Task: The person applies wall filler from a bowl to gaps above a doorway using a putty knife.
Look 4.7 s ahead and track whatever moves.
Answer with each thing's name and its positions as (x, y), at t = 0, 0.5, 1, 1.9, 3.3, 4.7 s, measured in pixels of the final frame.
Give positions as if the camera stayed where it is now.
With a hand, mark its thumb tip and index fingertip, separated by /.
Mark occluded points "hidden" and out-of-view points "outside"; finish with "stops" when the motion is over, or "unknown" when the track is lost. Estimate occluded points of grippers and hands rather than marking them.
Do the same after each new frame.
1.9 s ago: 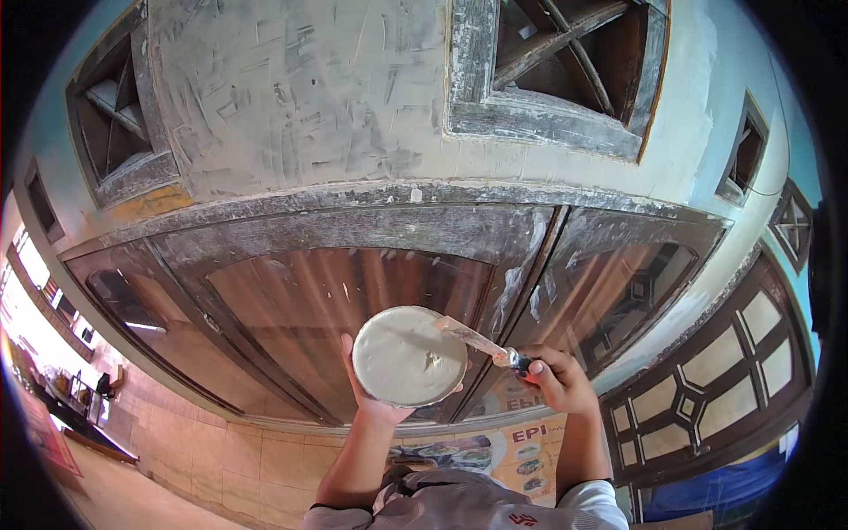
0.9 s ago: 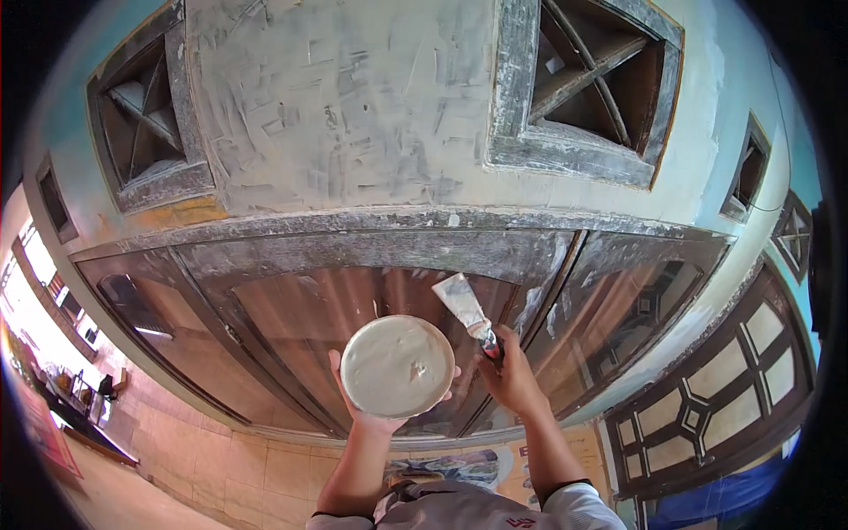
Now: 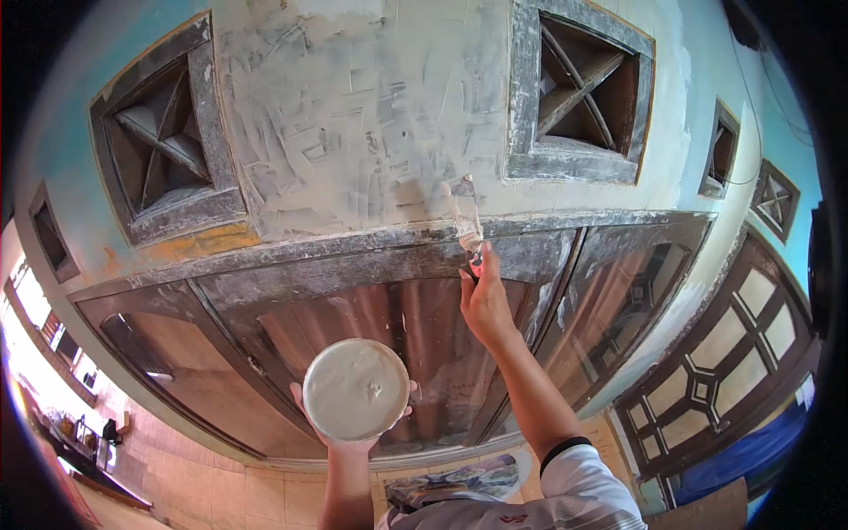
round bowl of white wall filler: (355, 390) (348, 389) (346, 391) (339, 392) (286, 387) (292, 392)
putty knife with red and black handle: (469, 231) (465, 222) (462, 229) (465, 208) (482, 234) (460, 270)
left hand: (292, 385)/(358, 349) (287, 384)/(353, 349) (285, 385)/(350, 352) (279, 388)/(341, 354) (225, 388)/(283, 343) (233, 393)/(289, 351)
right hand: (463, 273)/(481, 240) (462, 274)/(476, 239) (461, 277)/(470, 243) (460, 263)/(475, 225) (466, 286)/(487, 249) (454, 311)/(468, 278)

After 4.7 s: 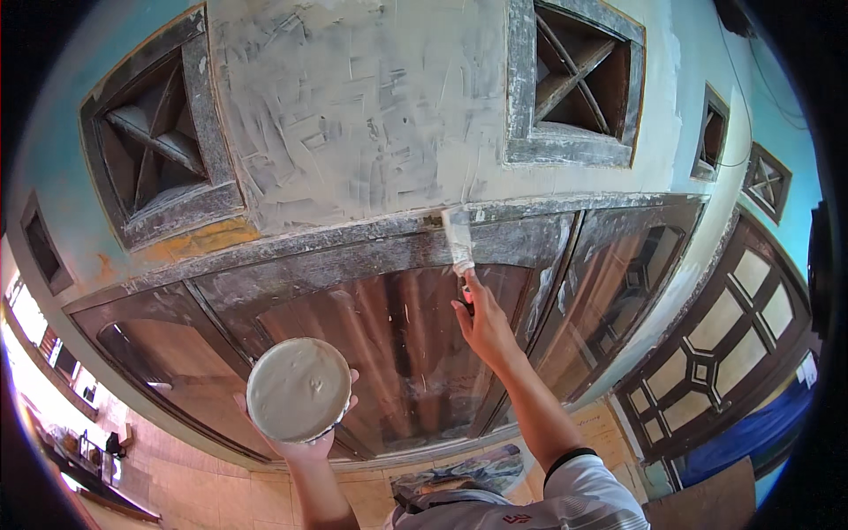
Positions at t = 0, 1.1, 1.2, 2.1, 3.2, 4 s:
round bowl of white wall filler: (298, 390) (308, 387) (310, 384) (305, 389) (314, 386) (402, 379)
putty knife with red and black handle: (461, 257) (487, 246) (495, 206) (493, 256) (486, 218) (486, 370)
left hand: (238, 395)/(293, 348) (245, 393)/(303, 348) (247, 391)/(306, 345) (245, 395)/(302, 349) (253, 389)/(313, 346) (335, 365)/(391, 341)
right hand: (457, 299)/(470, 265) (470, 293)/(489, 257) (476, 265)/(497, 226) (480, 296)/(495, 262) (474, 275)/(491, 239) (506, 385)/(500, 370)

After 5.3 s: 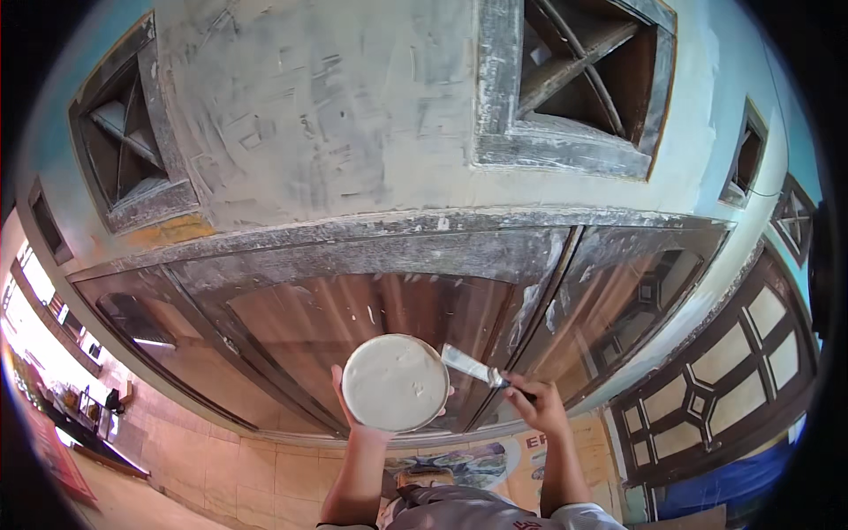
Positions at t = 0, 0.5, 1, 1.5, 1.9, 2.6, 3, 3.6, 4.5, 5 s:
round bowl of white wall filler: (395, 383) (419, 381) (422, 381) (412, 384) (411, 375) (389, 380) (396, 379) (407, 374) (420, 359) (386, 353)
putty knife with red and black handle: (488, 375) (520, 375) (505, 373) (510, 361) (518, 355) (458, 379) (463, 383) (492, 369) (497, 357) (468, 337)
left hand: (331, 369)/(390, 349) (355, 362)/(415, 342) (358, 363)/(420, 343) (348, 369)/(414, 346) (341, 364)/(412, 337) (315, 375)/(375, 342) (327, 375)/(385, 343) (338, 369)/(400, 337) (342, 351)/(407, 316) (308, 348)/(372, 311)
right hand: (507, 394)/(504, 379) (541, 385)/(526, 379) (525, 392)/(523, 375) (526, 382)/(525, 366) (542, 376)/(538, 354) (495, 393)/(479, 375) (501, 393)/(487, 376) (526, 382)/(513, 364) (540, 367)/(537, 341) (482, 366)/(492, 334)

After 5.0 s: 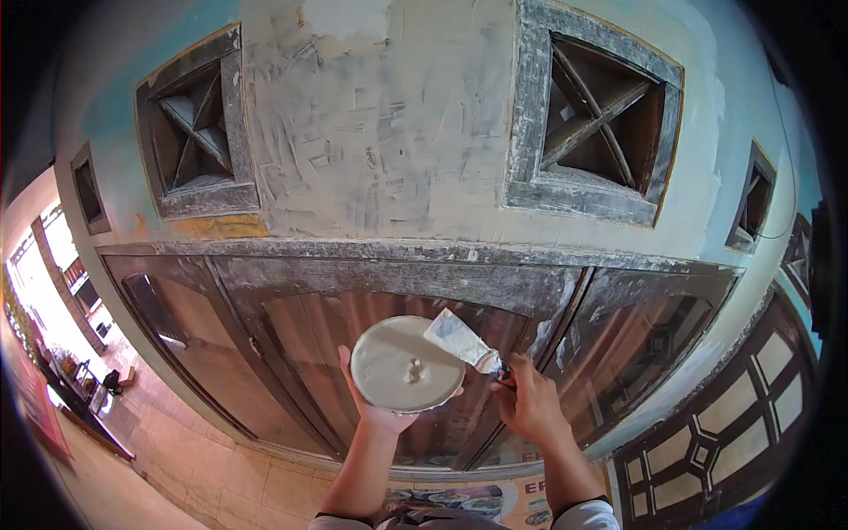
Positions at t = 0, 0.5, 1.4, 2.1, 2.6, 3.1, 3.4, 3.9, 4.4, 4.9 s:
round bowl of white wall filler: (407, 364) (343, 354) (312, 361) (297, 366) (293, 374) (292, 376) (293, 378) (302, 377) (300, 382) (309, 381)
putty knife with red and black handle: (482, 358) (436, 246) (436, 263) (433, 235) (435, 231) (441, 252) (449, 245) (441, 241) (452, 252) (450, 272)
left hand: (336, 351)/(400, 325) (279, 339)/(348, 314) (254, 344)/(320, 324) (239, 354)/(304, 331) (234, 360)/(299, 338) (234, 363)/(296, 339) (236, 366)/(297, 342) (245, 364)/(308, 342) (245, 366)/(307, 346) (253, 366)/(312, 347)
right hand: (493, 386)/(504, 356) (433, 301)/(446, 261) (433, 311)/(445, 274) (425, 291)/(439, 254) (426, 292)/(442, 254) (431, 299)/(448, 264) (432, 300)/(453, 265) (427, 295)/(446, 259) (434, 303)/(452, 270) (438, 317)/(455, 285)

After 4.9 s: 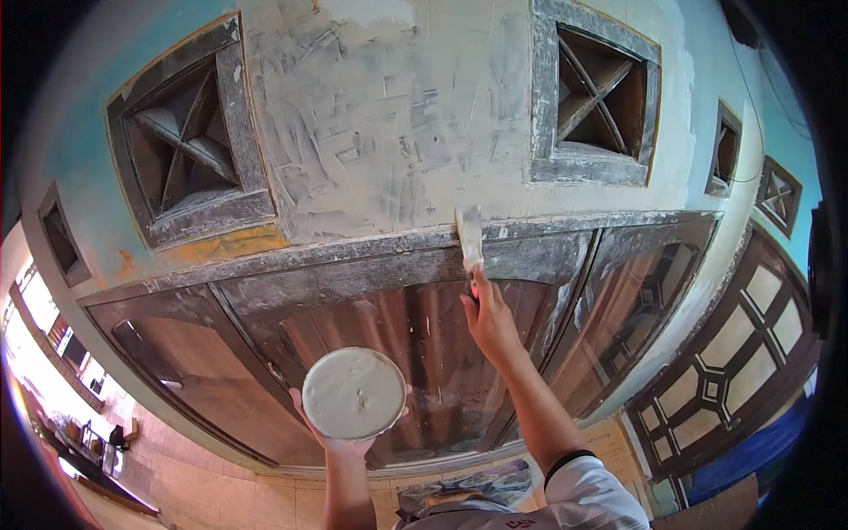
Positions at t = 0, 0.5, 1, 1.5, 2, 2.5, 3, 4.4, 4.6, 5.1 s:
round bowl of white wall filler: (354, 394) (393, 398) (418, 399) (428, 397) (454, 393) (473, 388) (478, 388) (478, 382) (482, 379) (484, 367)
putty knife with red and black handle: (473, 256) (479, 381) (501, 373) (518, 364) (540, 374) (542, 376) (549, 375) (553, 354) (553, 355) (549, 342)
left hand: (290, 392)/(349, 357) (328, 388)/(382, 364) (354, 388)/(404, 366) (367, 390)/(411, 366) (393, 387)/(446, 361) (409, 383)/(463, 355) (416, 382)/(471, 356) (419, 377)/(476, 349) (423, 372)/(483, 345) (422, 366)/(482, 336)
right hand: (468, 301)/(481, 266) (502, 394)/(486, 382) (526, 387)/(517, 374) (538, 379)/(532, 366) (563, 384)/(557, 368) (573, 382)/(561, 369) (577, 380)/(565, 368) (583, 351)/(569, 350) (584, 349)/(570, 352) (574, 354)/(572, 329)

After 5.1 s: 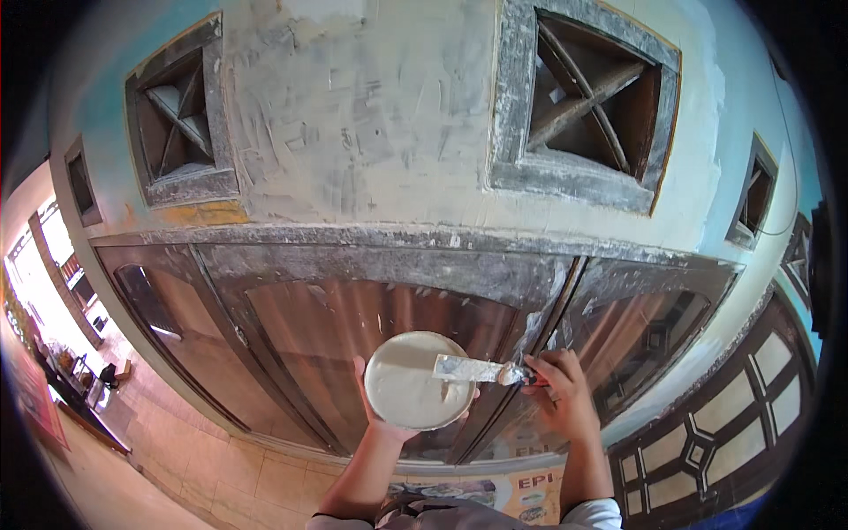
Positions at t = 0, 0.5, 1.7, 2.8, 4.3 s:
round bowl of white wall filler: (419, 380) (382, 375) (295, 370) (286, 374) (280, 379)
putty knife with red and black handle: (497, 372) (452, 357) (396, 259) (400, 274) (398, 264)
left hand: (356, 363)/(425, 348) (315, 360)/(387, 333) (241, 352)/(302, 333) (235, 357)/(290, 338) (228, 364)/(286, 343)
right hand: (525, 392)/(525, 364) (479, 384)/(475, 357) (400, 302)/(408, 270) (391, 312)/(403, 283) (385, 305)/(398, 274)

